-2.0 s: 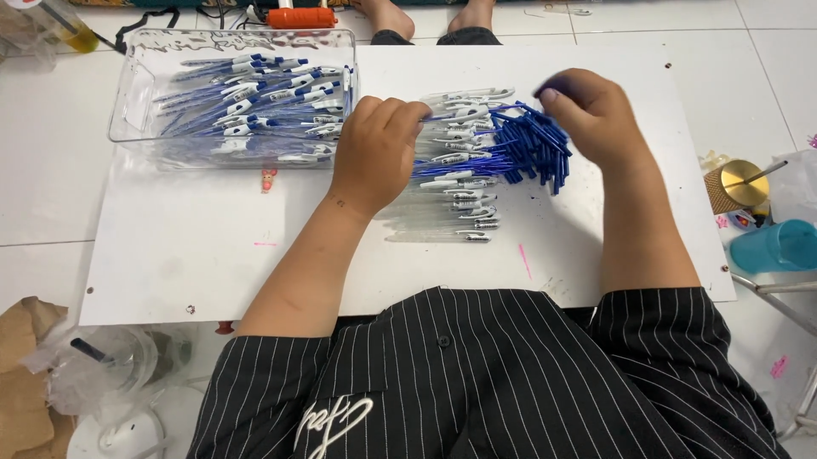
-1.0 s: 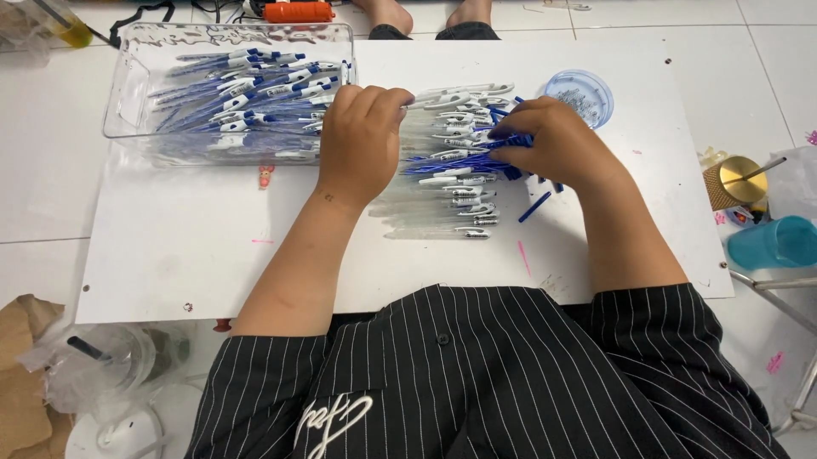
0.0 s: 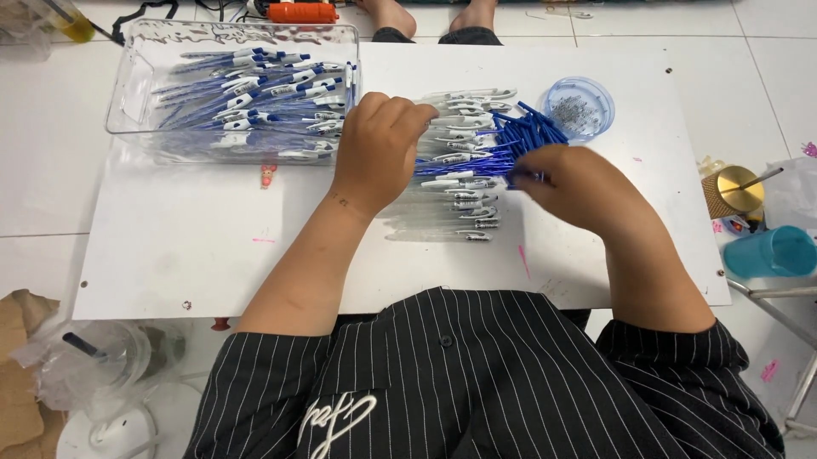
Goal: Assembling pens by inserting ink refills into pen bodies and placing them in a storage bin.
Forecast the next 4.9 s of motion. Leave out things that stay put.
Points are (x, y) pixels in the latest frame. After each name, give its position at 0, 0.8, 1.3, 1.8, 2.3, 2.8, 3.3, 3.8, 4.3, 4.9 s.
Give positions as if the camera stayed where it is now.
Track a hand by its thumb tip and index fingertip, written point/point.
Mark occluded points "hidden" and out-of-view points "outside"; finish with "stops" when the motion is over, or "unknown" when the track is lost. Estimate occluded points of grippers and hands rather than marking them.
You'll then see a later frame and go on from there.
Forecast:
clear pen with white clip: (431, 117) (447, 118) (443, 130) hidden hidden hidden hidden hidden hidden hidden
clear pen with white clip: hidden hidden hidden hidden hidden (301, 55) (443, 129) (446, 130) (427, 114) (409, 123)
short blue pen plunger: hidden hidden hidden hidden hidden hidden (490, 126) (497, 128) (545, 99) (531, 108)
left hand: (416, 120)/(428, 117) (416, 115)/(448, 114) (426, 150)/(439, 140) (330, 85)/(330, 72) (299, 91)/(315, 93) (305, 64)/(309, 57) (450, 139)/(457, 116) (442, 148)/(464, 122) (418, 128)/(433, 107) (431, 128)/(427, 115)
right hand: (521, 191)/(514, 173) (517, 99)/(501, 122) (559, 82)/(556, 100) (569, 85)/(571, 94) (561, 85)/(564, 88) (575, 77)/(577, 78) (497, 141)/(490, 135) (503, 127)/(495, 134) (579, 85)/(574, 112) (565, 94)/(555, 114)

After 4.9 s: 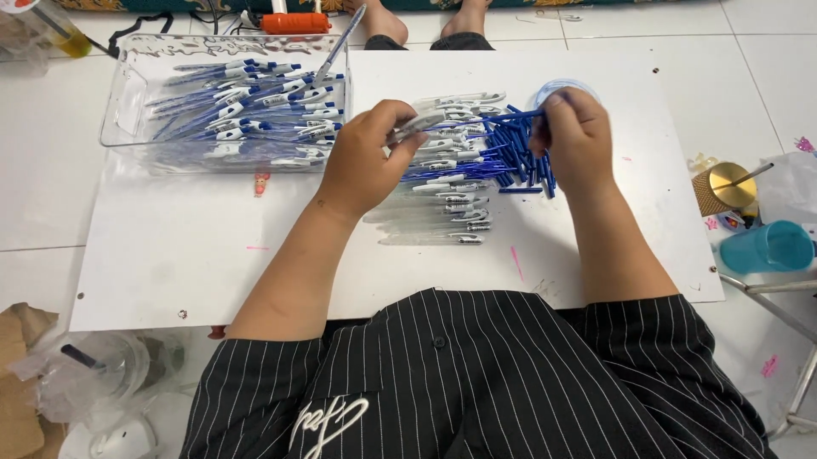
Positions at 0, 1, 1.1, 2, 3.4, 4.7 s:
clear pen with white clip: (398, 133) (459, 139) (457, 123) (421, 124) (421, 112) (371, 106)
thin blue ink refill: (457, 124) hidden hidden hidden hidden (468, 86)
short blue pen plunger: (518, 115) (516, 110) (521, 118) hidden (498, 124) (538, 101)
left hand: (420, 137)/(415, 124) (459, 136)/(468, 142) (485, 134)/(486, 151) (420, 133)/(413, 135) (390, 96)/(384, 103) (345, 93)/(343, 83)
right hand: (551, 100)/(542, 120) (521, 113)/(491, 152) (516, 118)/(491, 159) (549, 104)/(538, 97) (501, 127)/(496, 121) (569, 101)/(555, 110)

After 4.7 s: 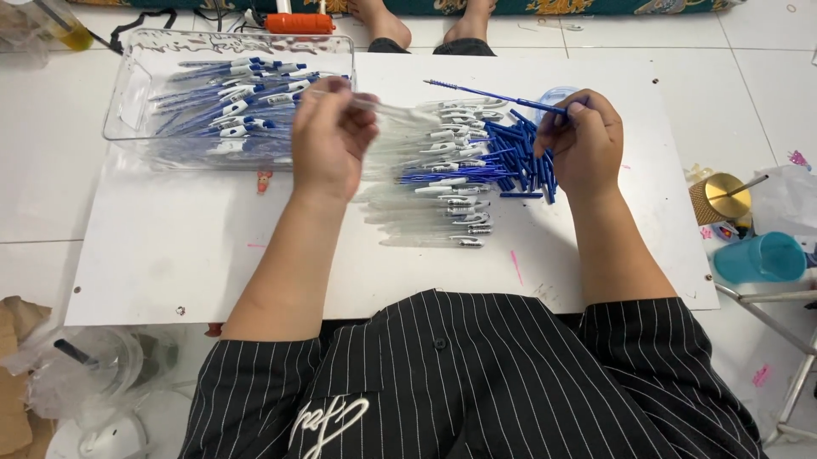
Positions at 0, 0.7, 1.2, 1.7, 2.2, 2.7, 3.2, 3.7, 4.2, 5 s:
clear pen with white clip: (377, 107) (434, 129) (458, 157) (427, 128) (440, 139) (445, 126) hidden hidden hidden hidden
clear pen with white clip: hidden hidden hidden hidden hidden hidden hidden hidden (281, 96) (448, 142)
thin blue ink refill: (472, 91) (422, 115) (447, 144) (457, 159) hidden hidden hidden hidden hidden hidden
left hand: (351, 94)/(350, 83) (404, 112)/(402, 110) (436, 133)/(433, 131) (398, 108)/(398, 109) (416, 119)/(421, 122) (437, 130)/(450, 112) (398, 95)/(386, 63) (267, 95)/(278, 103) (286, 100)/(288, 93) (448, 146)/(457, 137)
right hand: (572, 108)/(559, 117) (559, 127)/(554, 126) (486, 154)/(479, 145) (495, 159)/(490, 141) (480, 157)/(477, 137) (462, 152)/(466, 114) (548, 106)/(548, 102) (578, 102)/(582, 89) (553, 111)/(552, 103) (506, 137)/(496, 132)

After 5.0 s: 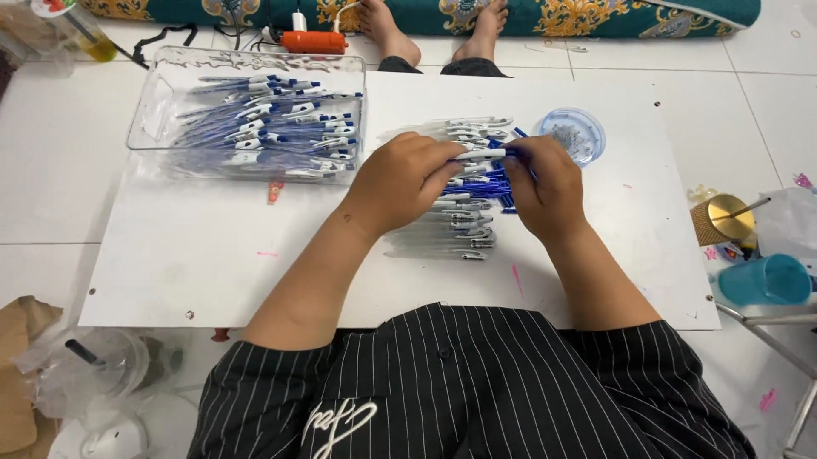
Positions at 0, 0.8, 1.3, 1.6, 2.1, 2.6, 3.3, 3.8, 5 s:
clear pen with white clip: (457, 157) (421, 144) (428, 152) (446, 165) (444, 170) (400, 132) (445, 153) (460, 164) hidden
thin blue ink refill: hidden hidden (447, 152) (461, 157) (462, 167) (502, 147) hidden hidden hidden
short blue pen plunger: (512, 152) (546, 130) (545, 155) hidden hidden hidden hidden hidden hidden
left hand: (457, 160)/(466, 152) (423, 150)/(430, 144) (427, 157)/(431, 151) (442, 168)/(447, 159) (441, 170)/(444, 163) (407, 135)/(414, 128) (437, 155)/(448, 152) (458, 160)/(466, 167) (296, 109)/(310, 99)
right hand: (513, 154)/(504, 148) (577, 123)/(566, 143) (547, 168)/(557, 159) (501, 165)/(491, 149) (489, 178)/(484, 173) (539, 154)/(533, 146) (500, 156)/(489, 153) (506, 148)/(491, 166) (564, 120)/(566, 124)

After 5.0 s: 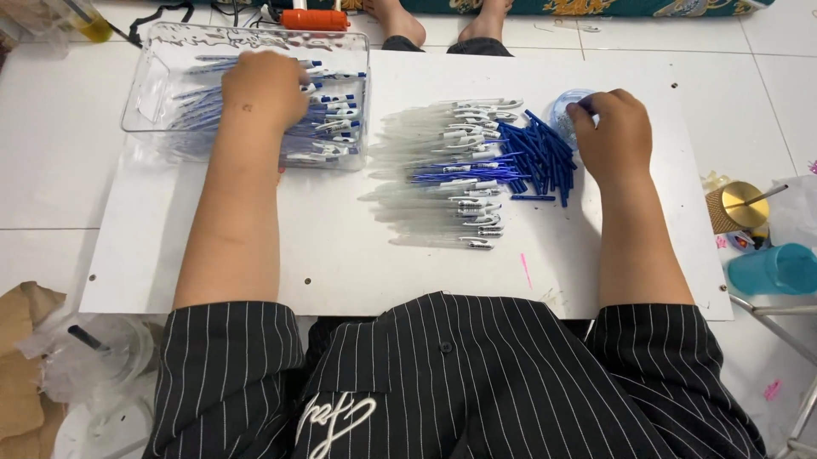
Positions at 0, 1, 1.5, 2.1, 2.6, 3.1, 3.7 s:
clear pen with white clip: (278, 87) (450, 149) (455, 150) (428, 128) (446, 136) (436, 119) (435, 120)
thin blue ink refill: hidden hidden hidden (443, 128) (474, 144) (466, 152) hidden
short blue pen plunger: hidden (501, 150) (504, 147) (549, 114) hidden hidden hidden
left hand: (296, 95)/(310, 84) (463, 156)/(470, 135) (458, 162)/(464, 148) (434, 138)/(439, 121) (450, 142)/(470, 146) (433, 123)/(452, 120) (436, 126)/(452, 116)
right hand: (576, 105)/(578, 110) (502, 155)/(497, 145) (506, 151)/(499, 162) (584, 112)/(577, 118) (531, 133)/(514, 134) (500, 158)/(494, 141) (486, 165)/(487, 135)

